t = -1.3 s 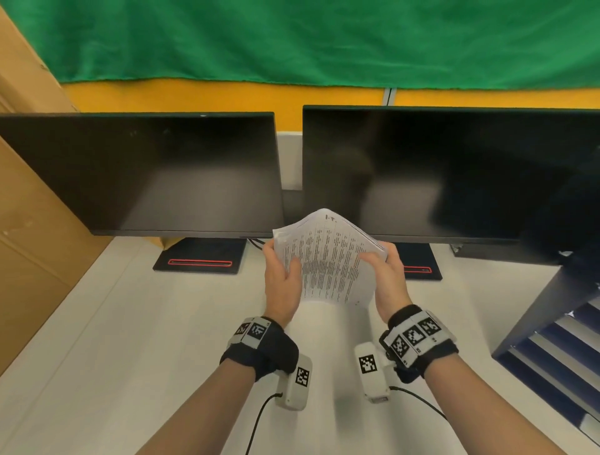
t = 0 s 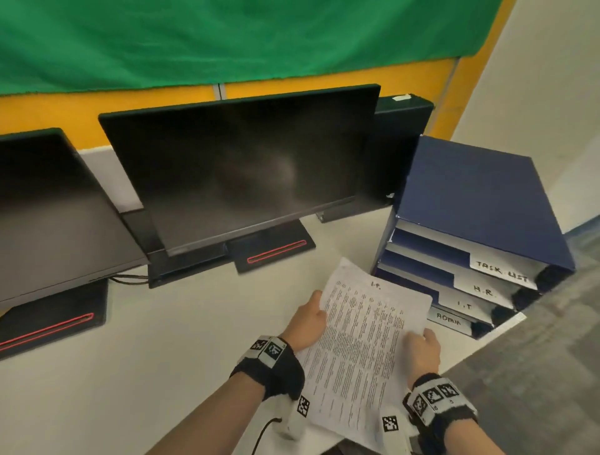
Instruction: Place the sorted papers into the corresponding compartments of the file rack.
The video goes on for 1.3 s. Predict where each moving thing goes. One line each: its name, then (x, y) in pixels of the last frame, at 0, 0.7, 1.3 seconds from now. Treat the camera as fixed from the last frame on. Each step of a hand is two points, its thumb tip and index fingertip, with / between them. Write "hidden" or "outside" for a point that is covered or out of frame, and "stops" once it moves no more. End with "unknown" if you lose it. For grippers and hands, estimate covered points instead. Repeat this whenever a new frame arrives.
stack of printed white papers: (362, 349) (419, 320) (471, 306)
left hand: (322, 307)/(331, 296) (367, 312)/(374, 301) (348, 302)/(348, 303)
right hand: (405, 337)/(404, 330) (449, 356)/(435, 364) (439, 281)/(431, 285)

